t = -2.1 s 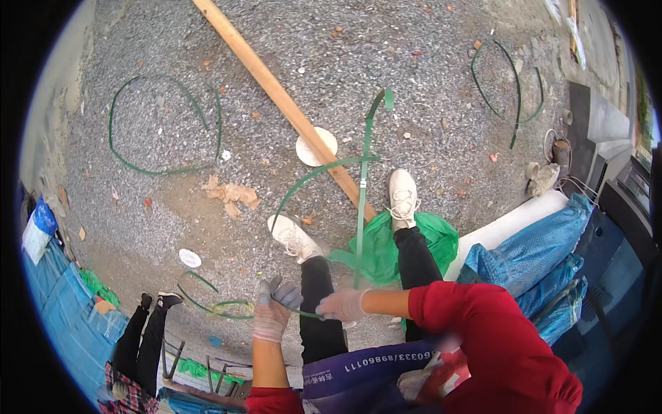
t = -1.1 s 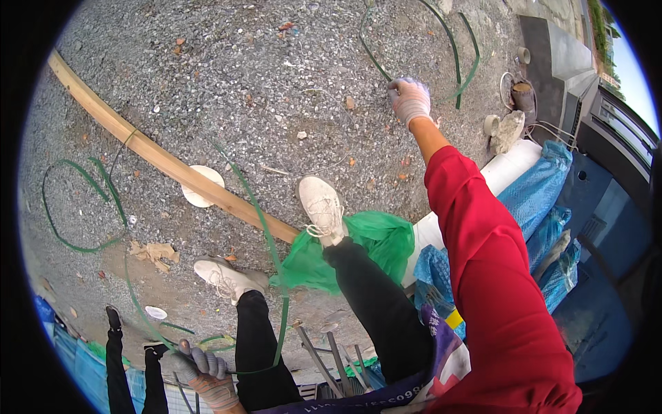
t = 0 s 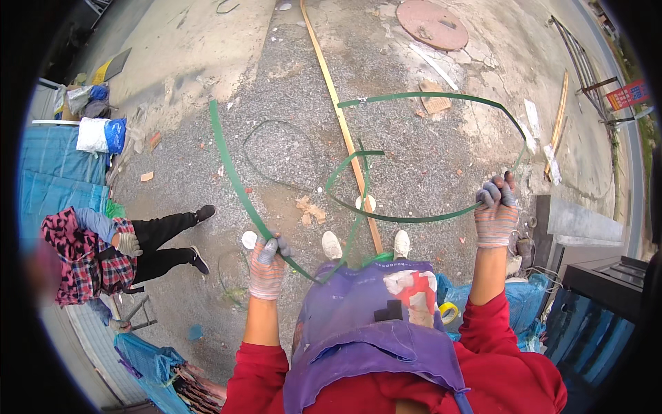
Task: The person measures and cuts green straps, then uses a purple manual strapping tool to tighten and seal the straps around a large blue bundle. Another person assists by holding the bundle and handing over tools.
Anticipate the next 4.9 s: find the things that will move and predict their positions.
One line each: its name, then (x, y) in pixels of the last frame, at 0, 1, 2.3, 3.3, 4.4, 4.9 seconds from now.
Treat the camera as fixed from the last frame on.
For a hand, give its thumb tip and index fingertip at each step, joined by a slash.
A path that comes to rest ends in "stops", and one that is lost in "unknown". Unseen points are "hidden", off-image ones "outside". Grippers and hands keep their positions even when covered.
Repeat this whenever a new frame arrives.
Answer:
green plastic strap: (329, 276) (328, 341) outside outside outside outside
green plastic strap: (514, 124) (394, 153) (212, 333) (186, 318) (192, 381) (180, 374)
left hand: (272, 237)/(278, 229) (340, 364)/(342, 354) outside/(249, 413) outside outside outside
right hand: (507, 183)/(510, 174) (421, 58)/(422, 59) (198, 358)/(189, 352) (148, 341)/(145, 342) (184, 389)/(183, 395) (162, 384)/(166, 393)

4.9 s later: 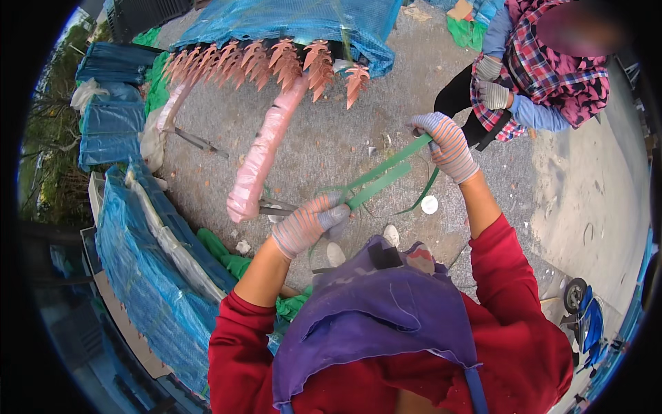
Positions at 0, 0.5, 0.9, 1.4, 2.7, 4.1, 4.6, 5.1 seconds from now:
green plastic strap: (362, 198) (338, 170) (325, 165) (315, 177) (319, 228) (356, 193) (360, 205) (352, 205)
green plastic strap: (432, 178) (454, 158) (448, 165) (447, 167) (374, 198) (434, 136) (449, 125) (458, 123)
left hand: (347, 211)/(351, 216) (330, 186)/(335, 192) (319, 180)/(329, 178) (335, 191)/(338, 182) (387, 156)/(377, 169) (342, 205)/(350, 205) (345, 210)/(347, 209) (334, 204)/(332, 196)
right hand: (433, 135)/(413, 121) (456, 110)/(441, 95) (451, 123)/(440, 112) (448, 124)/(439, 119) (363, 226)/(357, 208) (447, 115)/(440, 118) (450, 117)/(442, 120) (448, 121)/(440, 124)

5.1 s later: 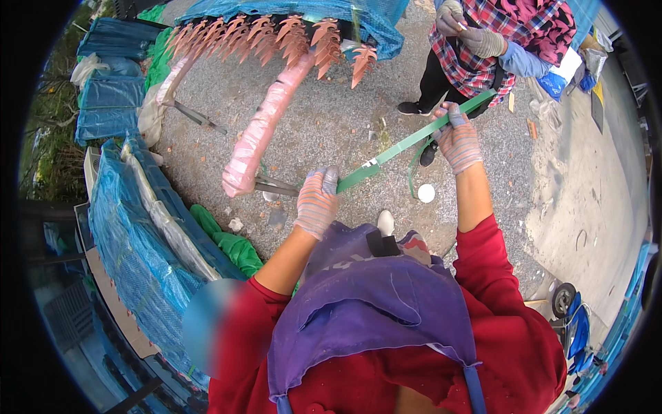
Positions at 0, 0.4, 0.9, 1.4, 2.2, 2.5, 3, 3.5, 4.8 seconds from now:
green plastic strap: (352, 181) (352, 179) (354, 184) (388, 170) (442, 123) (436, 101) (439, 93) (457, 87) (459, 80)
green plastic strap: (465, 107) (436, 124) (425, 135) (466, 145) (503, 124) (478, 107) (500, 107) (512, 94) (506, 84)
left hand: (333, 178)/(332, 171) (338, 177)/(336, 171) (355, 185)/(354, 176) (381, 179)/(380, 172) (434, 123)/(438, 123) (426, 98)/(432, 98) (430, 91)/(437, 94) (451, 86)/(450, 90) (455, 79)/(452, 83)
right hand: (455, 105)/(446, 107) (445, 114)/(430, 112) (377, 168)/(369, 166) (409, 162)/(405, 156) (475, 119)/(468, 119) (478, 106)/(471, 108) (465, 101)/(461, 104) (475, 92)/(475, 91) (479, 82)/(478, 77)

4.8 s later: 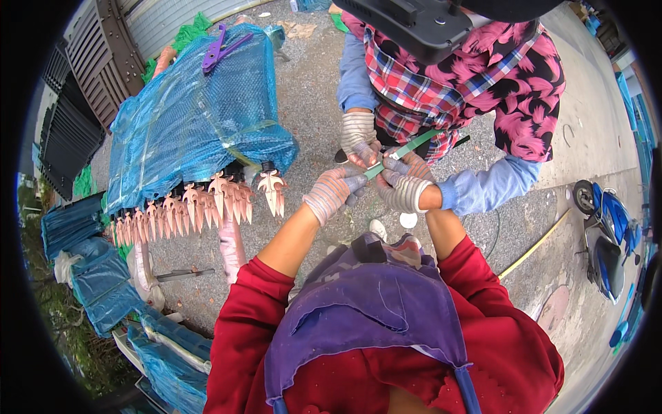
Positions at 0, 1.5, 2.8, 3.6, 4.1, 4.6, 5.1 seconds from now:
green plastic strap: (369, 174) (367, 168) (363, 167) (365, 167) (363, 164) (344, 201) (363, 182)
left hand: (364, 181)/(365, 181) (361, 172)/(361, 172) (358, 170)/(359, 171) (360, 169)/(360, 169) (359, 165)/(359, 165) (361, 170)/(358, 170) (368, 179)/(367, 182)

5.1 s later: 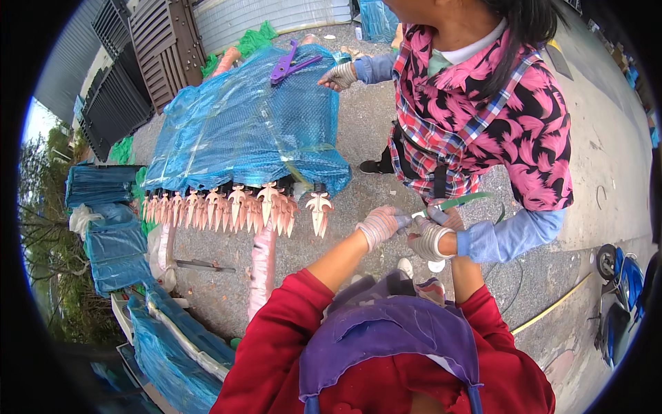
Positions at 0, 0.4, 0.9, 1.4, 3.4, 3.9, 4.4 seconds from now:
green plastic strap: (405, 221) (393, 228) (376, 239) (376, 260) hidden (398, 231) (393, 229)
green plastic strap: (468, 199) (469, 179) (461, 201) (486, 200) (489, 219) (504, 199) (497, 196)
silver metal strap seal: (418, 215) (405, 208) (383, 234) (417, 218) (410, 233) (406, 223) (403, 224)
left hand: (411, 220)/(408, 222) (396, 215)/(396, 215) (375, 239)/(374, 243) (404, 223)/(401, 225) unknown
right hand: (431, 210)/(432, 205) (418, 198)/(420, 196) (392, 226)/(392, 223) (442, 206)/(431, 207) (418, 227)/(416, 231) (413, 212)/(414, 216) (411, 217)/(411, 217)

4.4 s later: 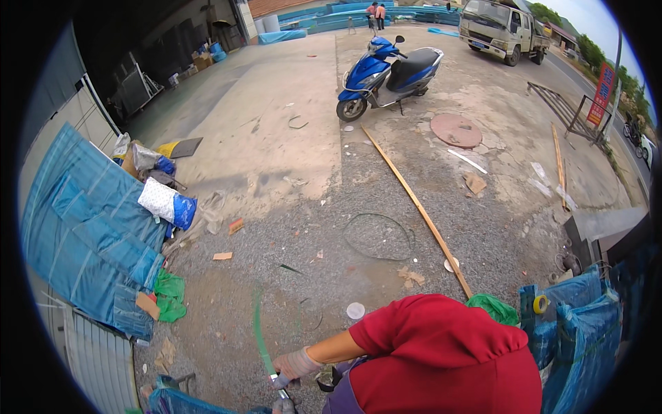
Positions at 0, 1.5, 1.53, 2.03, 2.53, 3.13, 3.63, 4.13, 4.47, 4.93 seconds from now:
green plastic strap: (289, 401) (286, 340) (293, 335) (310, 319) (280, 404) (266, 403) outside (261, 411) outside outside
green plastic strap: (257, 308) (246, 322) (247, 323) (246, 330) (241, 332) (206, 357) (219, 352) (237, 342) (237, 340) (233, 337)
silver metal strap seal: (283, 393) (269, 396) (268, 394) (272, 398) (276, 399) (244, 413) (251, 408) (252, 399) (254, 395) (254, 391)
left hand: (286, 401)/(294, 404) (274, 404)/(281, 405) (274, 404)/(280, 405) (273, 408)/(279, 409) (278, 405)/(284, 406) outside outside/(263, 413) (256, 409)/(265, 405) (258, 404)/(267, 402) (260, 405)/(265, 400)
right hand: (276, 388)/(278, 385) (272, 396)/(277, 391) (272, 396)/(278, 391) (266, 393)/(274, 388) (271, 396)/(277, 396) (237, 365)/(233, 363) (252, 397)/(241, 395) (252, 388)/(244, 387) (254, 385)/(245, 383) (256, 382)/(247, 381)

